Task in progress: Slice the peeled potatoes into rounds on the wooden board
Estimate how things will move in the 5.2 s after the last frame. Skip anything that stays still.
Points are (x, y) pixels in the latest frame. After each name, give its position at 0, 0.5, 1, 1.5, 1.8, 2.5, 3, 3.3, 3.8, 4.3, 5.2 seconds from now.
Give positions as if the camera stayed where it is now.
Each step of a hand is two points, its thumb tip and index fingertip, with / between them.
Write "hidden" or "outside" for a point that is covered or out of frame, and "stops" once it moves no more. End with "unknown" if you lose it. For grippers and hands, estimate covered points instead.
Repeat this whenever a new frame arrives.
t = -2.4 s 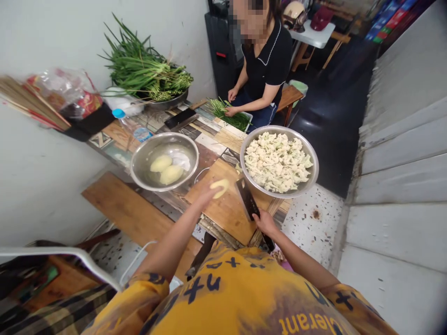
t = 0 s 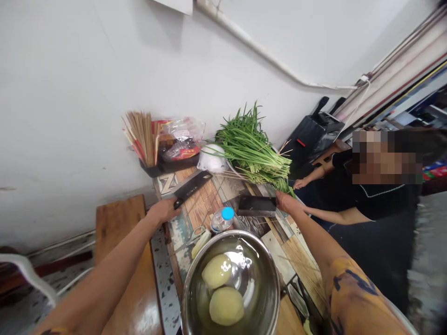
black cleaver with silver edge: (192, 187) (226, 263) stops
dark broad-bladed cleaver: (258, 206) (311, 232) outside outside outside outside outside outside outside outside outside
left hand: (179, 209)/(176, 206) (188, 210)/(181, 209) outside outside outside outside outside outside outside outside outside
right hand: (279, 203)/(277, 198) (340, 271)/(342, 265) unknown

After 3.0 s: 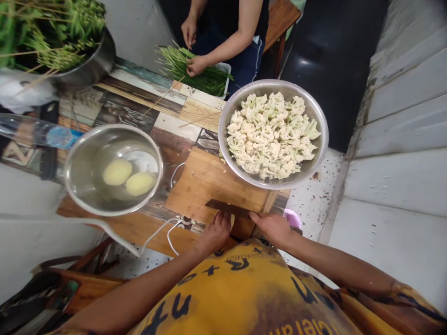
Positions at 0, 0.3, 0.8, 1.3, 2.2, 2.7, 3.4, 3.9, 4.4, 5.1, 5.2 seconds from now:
dark broad-bladed cleaver: (230, 208) (233, 213) (232, 211) (234, 215) (232, 214) (222, 208) (221, 206) (229, 214) (225, 211) (220, 207) (222, 212)
right hand: (263, 225)/(251, 216) (266, 228)/(254, 217) (264, 226)/(253, 217) (268, 231)/(256, 220) (265, 230)/(255, 220) (253, 221)/(246, 216) (250, 219)/(245, 216) (262, 229)/(254, 223) unknown

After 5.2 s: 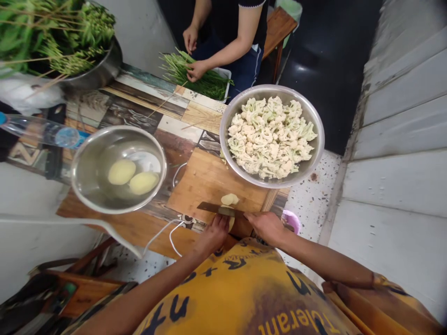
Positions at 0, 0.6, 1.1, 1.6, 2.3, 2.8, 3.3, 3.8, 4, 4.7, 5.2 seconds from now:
right hand: (253, 221)/(248, 219) (251, 219)/(247, 218) (259, 227)/(254, 225) (248, 220)/(245, 219) (257, 226)/(255, 225) (251, 217)/(250, 218) (258, 227)/(256, 227) (246, 219)/(245, 218) (255, 230)/(253, 228) (249, 223)/(247, 223) (257, 229)/(257, 230)

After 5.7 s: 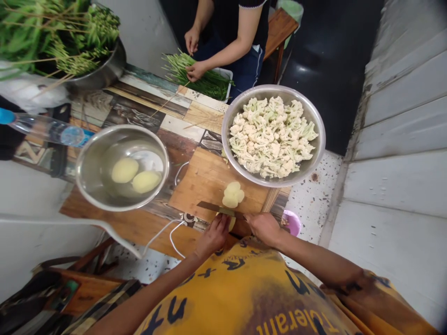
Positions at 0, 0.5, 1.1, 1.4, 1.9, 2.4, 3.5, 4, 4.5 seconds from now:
dark broad-bladed cleaver: (223, 210) (229, 215) (226, 216) (227, 216) (226, 210) (227, 218) (229, 218) (229, 220) (223, 214)
right hand: (249, 222)/(249, 222) (257, 227)/(256, 228) (256, 230)/(255, 230) (257, 230)/(256, 230) (247, 216)/(251, 221) (256, 229)/(256, 230) (258, 232)/(258, 233) (259, 234)/(259, 235) (250, 225)/(248, 224)

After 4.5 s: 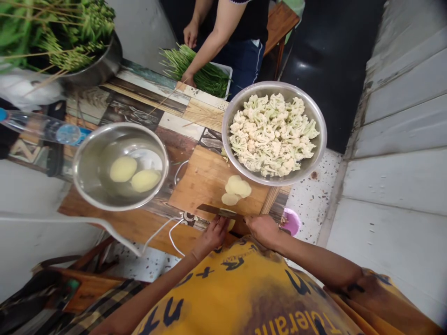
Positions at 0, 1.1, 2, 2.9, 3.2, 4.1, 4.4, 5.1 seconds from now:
dark broad-bladed cleaver: (223, 213) (226, 215) (231, 221) (230, 223) (231, 221) (225, 215) (229, 224) (226, 225)
left hand: (222, 229)/(229, 220) (220, 230)/(228, 221) (220, 231)/(227, 223) (222, 232)/(227, 225) (220, 232)/(227, 224) (221, 231)/(226, 222) (219, 232)/(224, 226) (219, 233)/(224, 229)
right hand: (251, 224)/(249, 223) (253, 229)/(252, 228) (261, 234)/(261, 236) (259, 237)/(258, 238) (259, 236)/(258, 237) (250, 227)/(249, 229) (259, 239)/(257, 239) (255, 238)/(255, 240)

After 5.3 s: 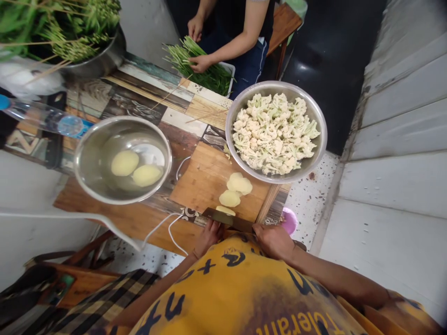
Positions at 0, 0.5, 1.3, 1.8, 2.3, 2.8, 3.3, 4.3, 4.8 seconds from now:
right hand: (256, 234)/(256, 235) (258, 232)/(256, 231) (253, 229)/(252, 230) (259, 233)/(257, 234) (254, 231)/(254, 230) (251, 228)/(250, 227) (256, 234)/(256, 234) stops

